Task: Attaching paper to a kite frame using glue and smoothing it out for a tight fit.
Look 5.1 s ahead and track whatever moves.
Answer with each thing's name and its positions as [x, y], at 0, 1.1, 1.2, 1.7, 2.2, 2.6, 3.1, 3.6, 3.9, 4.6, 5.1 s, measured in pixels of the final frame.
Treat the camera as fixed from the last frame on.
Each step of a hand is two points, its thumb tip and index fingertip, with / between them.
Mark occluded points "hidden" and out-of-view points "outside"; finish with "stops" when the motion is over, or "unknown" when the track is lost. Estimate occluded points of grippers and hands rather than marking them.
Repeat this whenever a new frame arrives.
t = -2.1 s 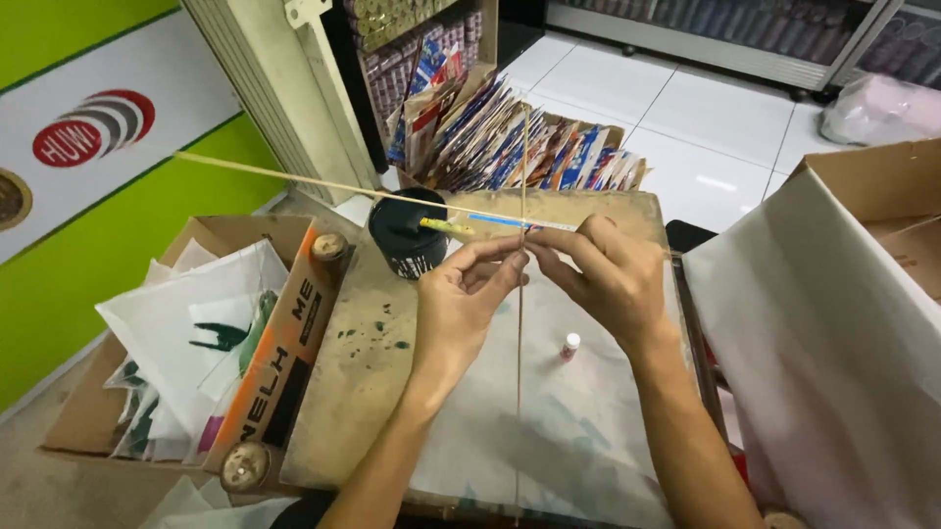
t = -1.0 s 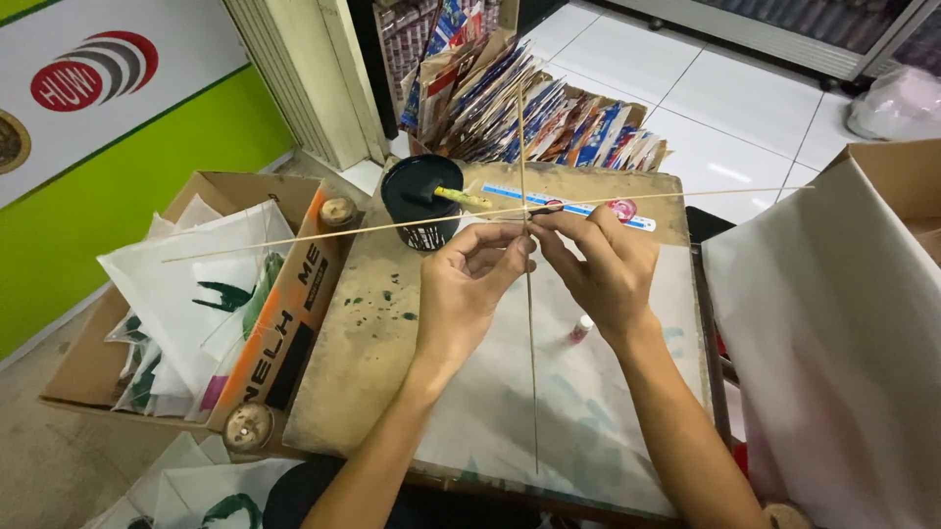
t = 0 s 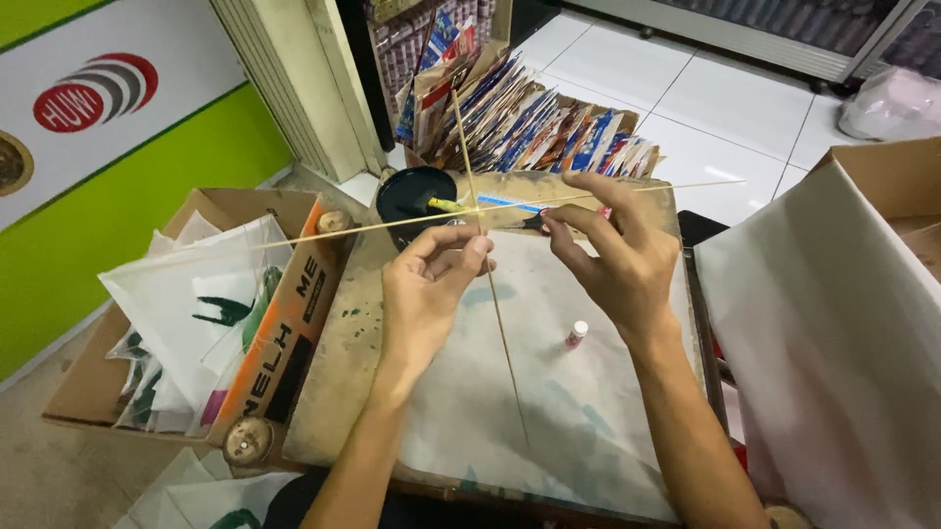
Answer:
crossed bamboo kite frame: [476, 212] [435, 241] [422, 243] [367, 253] [353, 321] [309, 263] [324, 250] [308, 252] [300, 256] [289, 274] [277, 308]
left hand: [485, 242]/[480, 232] [510, 229]/[535, 232] [493, 231]/[521, 234] [516, 231]/[546, 227] [577, 227]/[585, 222] [547, 242]/[567, 241] [590, 264]/[586, 251] [585, 260]/[578, 258] [580, 271]/[574, 267] [559, 296]/[555, 294] [556, 297]/[556, 293]
right hand: [556, 202]/[549, 210] [607, 216]/[604, 224] [603, 215]/[602, 224] [593, 220]/[592, 228] [584, 228]/[586, 236] [591, 246]/[596, 245] [612, 256]/[615, 252] [602, 257]/[599, 260] [600, 260]/[589, 268] [578, 287]/[579, 283] [577, 287]/[578, 285]

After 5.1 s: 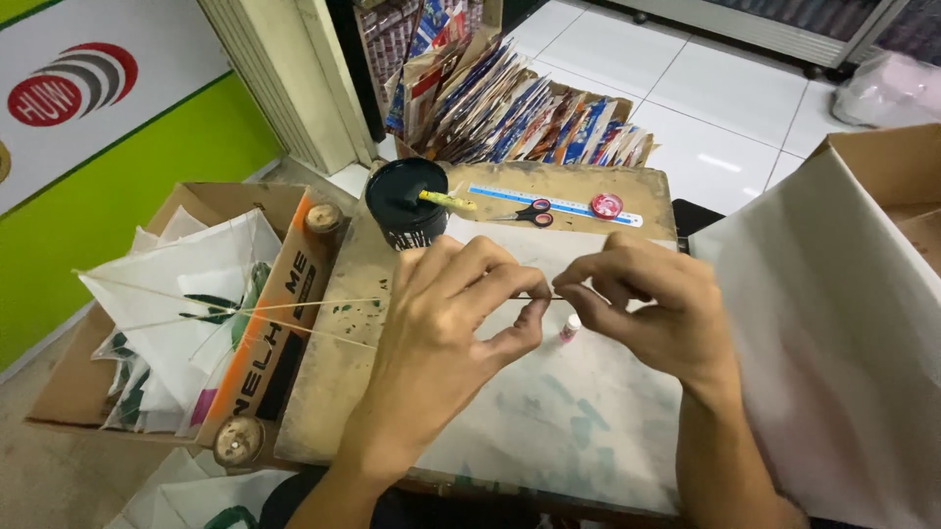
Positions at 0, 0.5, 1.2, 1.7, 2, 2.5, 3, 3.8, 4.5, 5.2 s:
crossed bamboo kite frame: [247, 312] [240, 330] [264, 305] [311, 341] [326, 365] [324, 373] [315, 376] [334, 357] [311, 351] [317, 328]
left hand: [542, 298]/[541, 294] [534, 296]/[535, 293] [551, 309]/[540, 300] [523, 262]/[522, 260] [528, 266]/[521, 273] [533, 268]/[521, 270] [525, 259]/[519, 266] [526, 261]/[519, 264] [527, 255]/[521, 253] [536, 267]/[531, 265]
right hand: [565, 287]/[566, 285] [560, 292]/[563, 294] [561, 278]/[564, 284] [540, 275]/[546, 277] [553, 277]/[555, 280] [562, 292]/[560, 295] [543, 259]/[544, 251] [535, 262]/[545, 245] [535, 265]/[534, 262] [556, 288]/[562, 283]

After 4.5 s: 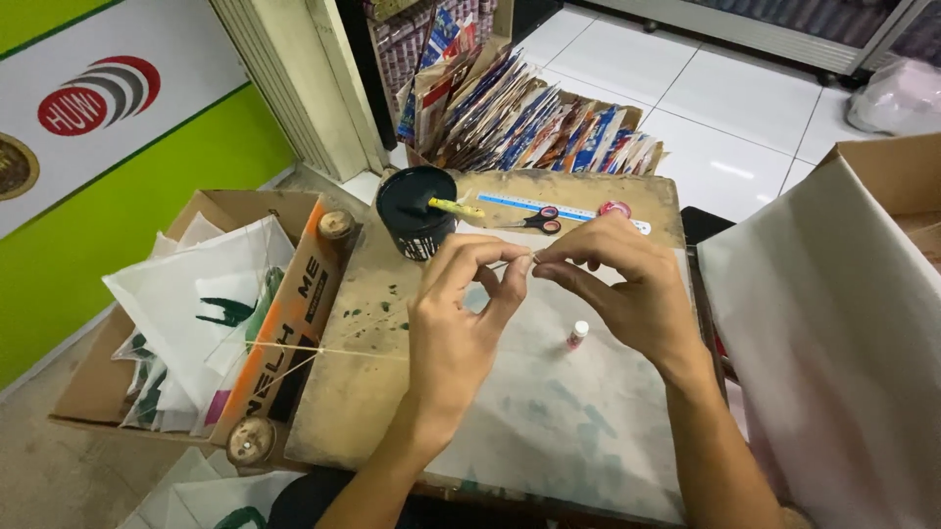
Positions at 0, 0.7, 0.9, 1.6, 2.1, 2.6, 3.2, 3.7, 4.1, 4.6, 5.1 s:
crossed bamboo kite frame: [321, 350] [327, 327] [318, 320] [315, 336] [328, 324] [327, 345] stops
left hand: [529, 258]/[523, 256] [538, 269]/[533, 267] [558, 292]/[558, 289] [515, 267]/[511, 269] [530, 274]/[527, 280] [525, 271]/[520, 276] [521, 263]/[515, 272] stops
right hand: [538, 268]/[537, 265] [557, 290]/[563, 285] [579, 236]/[582, 244] [564, 306]/[565, 308] [636, 232]/[600, 221] [559, 285]/[563, 290] [556, 260]/[568, 245] [543, 267]/[557, 255] [550, 258]/[558, 246] [542, 285]/[533, 254] [564, 284]/[565, 298]

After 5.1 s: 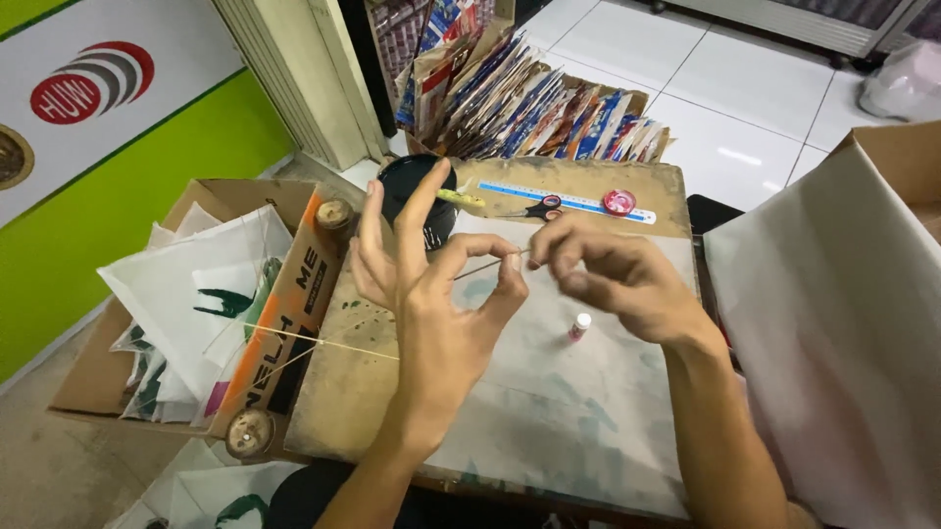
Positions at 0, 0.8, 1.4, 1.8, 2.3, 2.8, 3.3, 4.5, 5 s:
crossed bamboo kite frame: [319, 341] [313, 340] [316, 340] [316, 340] [316, 346] [312, 351] [315, 347] [308, 313] [292, 325]
left hand: [521, 257]/[513, 268] [522, 259]/[516, 266] [525, 257]/[516, 264] [522, 259]/[513, 265] [521, 257]/[514, 267] [512, 254]/[507, 267] [516, 251]/[513, 252] [547, 298]/[546, 293] [536, 270]/[531, 267]
right hand: [565, 279]/[565, 294] [558, 238]/[560, 234] [540, 254]/[558, 232] [530, 260]/[549, 246] [527, 261]/[538, 249] [526, 256]/[536, 251] [527, 270]/[530, 263] [549, 237]/[552, 233] [562, 268]/[564, 264]

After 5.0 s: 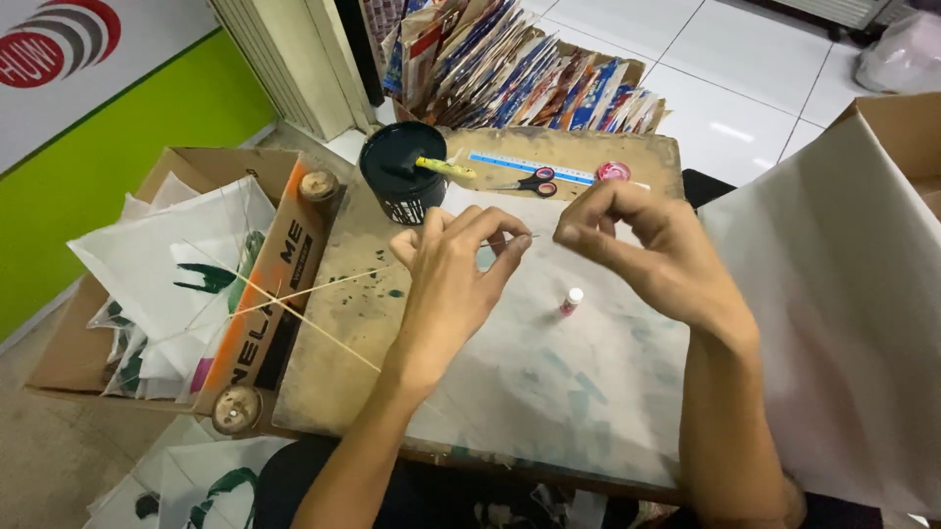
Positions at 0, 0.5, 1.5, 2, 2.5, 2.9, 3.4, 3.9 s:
crossed bamboo kite frame: [276, 300] [292, 328] [286, 319] [353, 272] [363, 277] [379, 257] [397, 250] [422, 261]
small pink glue stick with white cap: [570, 301] [570, 301] [570, 301] [570, 301] [570, 301] [570, 301] [637, 207] [646, 187]
left hand: [533, 243]/[529, 239] [533, 247]/[519, 243] [516, 234]/[507, 238] [536, 228]/[534, 227] [554, 238]/[550, 232] [575, 258]/[572, 258] [580, 263]/[577, 261] [599, 269]/[598, 262]
right hand: [562, 240]/[564, 236] [537, 222]/[535, 219] [567, 207]/[572, 212] [579, 201]/[571, 174] [613, 218]/[613, 180] [622, 275]/[618, 253] [620, 224]/[630, 220] [637, 224]/[641, 219]

